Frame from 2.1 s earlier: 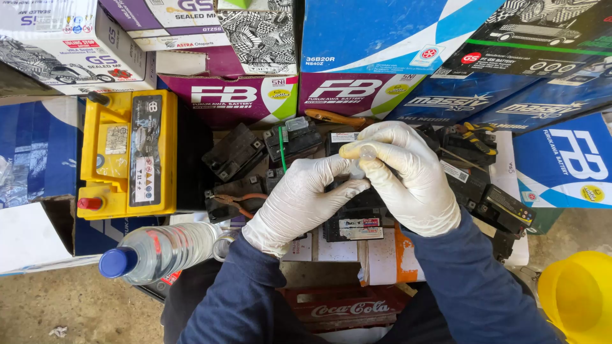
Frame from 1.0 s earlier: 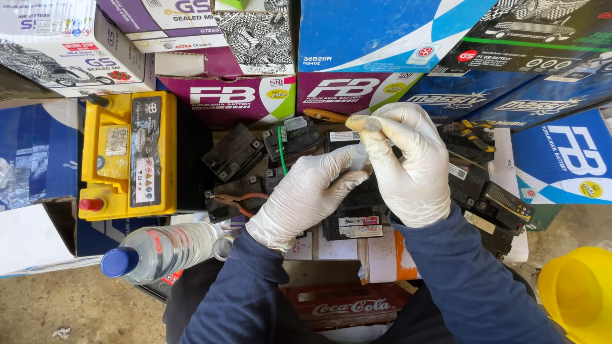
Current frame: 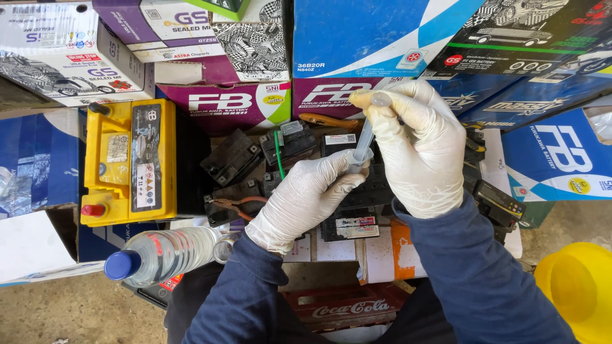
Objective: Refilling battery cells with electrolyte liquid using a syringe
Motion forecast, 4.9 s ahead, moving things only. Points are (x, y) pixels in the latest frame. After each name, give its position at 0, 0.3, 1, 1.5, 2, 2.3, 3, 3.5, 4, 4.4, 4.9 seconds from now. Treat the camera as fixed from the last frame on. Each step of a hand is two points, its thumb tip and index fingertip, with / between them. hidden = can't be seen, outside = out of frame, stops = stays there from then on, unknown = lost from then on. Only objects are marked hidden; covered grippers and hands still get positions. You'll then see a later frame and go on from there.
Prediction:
clear plastic syringe with needle: (361, 151) (360, 152) (457, 196) (332, 278) (286, 298) (282, 286) (260, 285) (255, 278) (257, 270) (258, 257) (331, 216)
left hand: (362, 179)/(367, 158) (361, 180)/(367, 160) (350, 241)/(353, 226) (307, 284)/(330, 267) (273, 277)/(299, 271) (258, 272)/(282, 266) (243, 264)/(271, 260) (239, 263)/(268, 262) (239, 262)/(264, 259) (243, 259)/(260, 250) (332, 265)/(338, 240)
right hand: (375, 101)/(360, 95) (371, 109)/(355, 96) (470, 201)/(472, 171) (363, 286)/(355, 271) outside/(291, 278) (324, 307)/(284, 276) (298, 332)/(257, 270) (287, 307)/(262, 261) (282, 283)/(267, 255) (276, 265)/(273, 251) (358, 227)/(349, 197)

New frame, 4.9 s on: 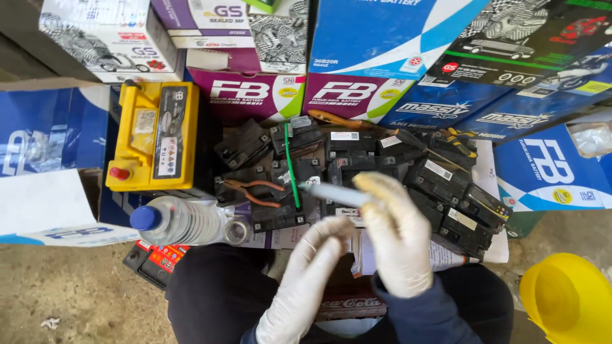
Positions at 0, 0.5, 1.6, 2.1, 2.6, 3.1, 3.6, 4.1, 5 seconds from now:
clear plastic syringe with needle: (342, 195) (416, 160) (378, 134) (367, 138) (368, 140) (363, 150) (369, 143) (368, 134) (365, 133)
left hand: (339, 243)/(346, 222) (348, 192)/(351, 171) (371, 152)/(385, 150) (373, 153)/(379, 140) (374, 155)/(379, 145) (373, 161)/(375, 149) (376, 157)/(381, 141) (377, 145)/(383, 135) (370, 147)/(373, 138)
right hand: (367, 205)/(360, 180) (456, 147)/(444, 127) (394, 120)/(380, 103) (367, 131)/(368, 118) (369, 132)/(365, 126) (364, 145)/(361, 140) (369, 138)/(365, 129) (370, 125)/(369, 116) (368, 119)/(369, 110)

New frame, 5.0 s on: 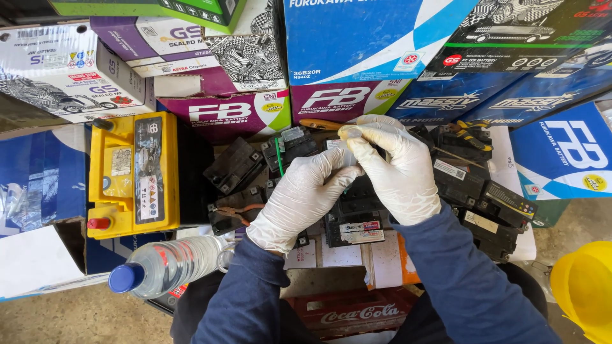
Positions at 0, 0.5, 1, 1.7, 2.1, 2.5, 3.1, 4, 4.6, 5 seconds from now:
clear plastic syringe with needle: (348, 153) (350, 151) (349, 170) (351, 167) (353, 165) (356, 162) (360, 154) (356, 158) (392, 229) (375, 337)
left hand: (355, 168)/(358, 157) (357, 172)/(364, 161) (362, 183)/(365, 171) (365, 179)/(370, 162) (365, 178)/(370, 162) (363, 179)/(368, 164) (362, 184)/(367, 169) (357, 184)/(367, 169) (375, 219)/(379, 195) (335, 300)/(354, 294)
right hand: (349, 137)/(350, 126) (351, 134)/(353, 124) (344, 159)/(346, 151) (350, 151)/(356, 140) (352, 148)/(358, 137) (354, 140)/(359, 130) (362, 120)/(363, 114) (362, 125)/(358, 109) (456, 343)/(405, 209) outside/(362, 291)

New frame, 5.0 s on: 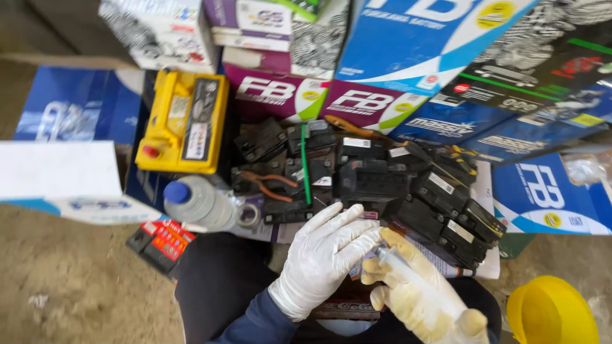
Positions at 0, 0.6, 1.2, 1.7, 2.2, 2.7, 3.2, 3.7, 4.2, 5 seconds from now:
clear plastic syringe with needle: (394, 262) (296, 256) (287, 246) (283, 242) (280, 235) (273, 227) (301, 233) (361, 247) (448, 221) (432, 138)
left hand: (361, 237)/(378, 233) (274, 248)/(294, 239) (268, 237)/(287, 227) (265, 237)/(284, 229) (262, 236)/(280, 231) (263, 231)/(282, 229) (299, 231)/(307, 230) (360, 239)/(362, 247) (408, 225)/(406, 232) (425, 157)/(432, 143)
right hand: (478, 317)/(384, 234) (356, 294)/(298, 239) (330, 275)/(282, 235) (320, 259)/(283, 232) (306, 234)/(292, 224) (307, 226)/(296, 220) (334, 244)/(319, 236) (369, 274)/(379, 257) (470, 218)/(459, 200) (442, 122)/(435, 107)

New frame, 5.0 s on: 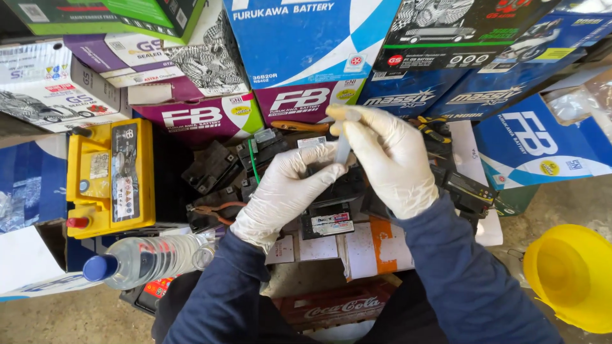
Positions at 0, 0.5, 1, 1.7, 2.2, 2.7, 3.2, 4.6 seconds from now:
clear plastic syringe with needle: (343, 145) (342, 138) (343, 139) (337, 139) (333, 146) (332, 147) (331, 146) (330, 142)
left hand: (346, 166)/(351, 146) (343, 158)/(348, 139) (346, 157)/(349, 140) (337, 159)/(342, 144) (339, 157)/(346, 146) (338, 145)/(346, 131) (341, 144)/(350, 133) (328, 124)/(334, 126)
right hand: (343, 128)/(332, 110) (348, 114)/(331, 102) (344, 118)/(329, 102) (342, 124)/(330, 111) (333, 135)/(327, 126) (331, 126)/(326, 116) (330, 123)/(323, 114) (332, 118)/(322, 109)

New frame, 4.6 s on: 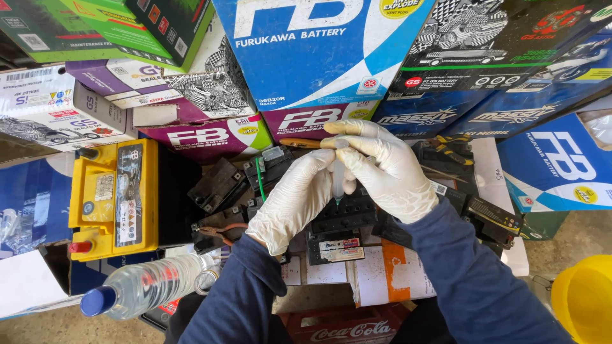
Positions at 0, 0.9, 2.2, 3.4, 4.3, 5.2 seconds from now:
left hand: (337, 154)/(344, 156) (339, 156)/(345, 158) (338, 156)/(343, 177) (336, 157)/(345, 180) (347, 148)/(355, 131) (348, 153)/(357, 138)
right hand: (340, 150)/(330, 140) (342, 141)/(334, 134) (341, 148)/(334, 141) (342, 139)/(331, 132) (332, 136)/(333, 124) (335, 132)/(336, 119)

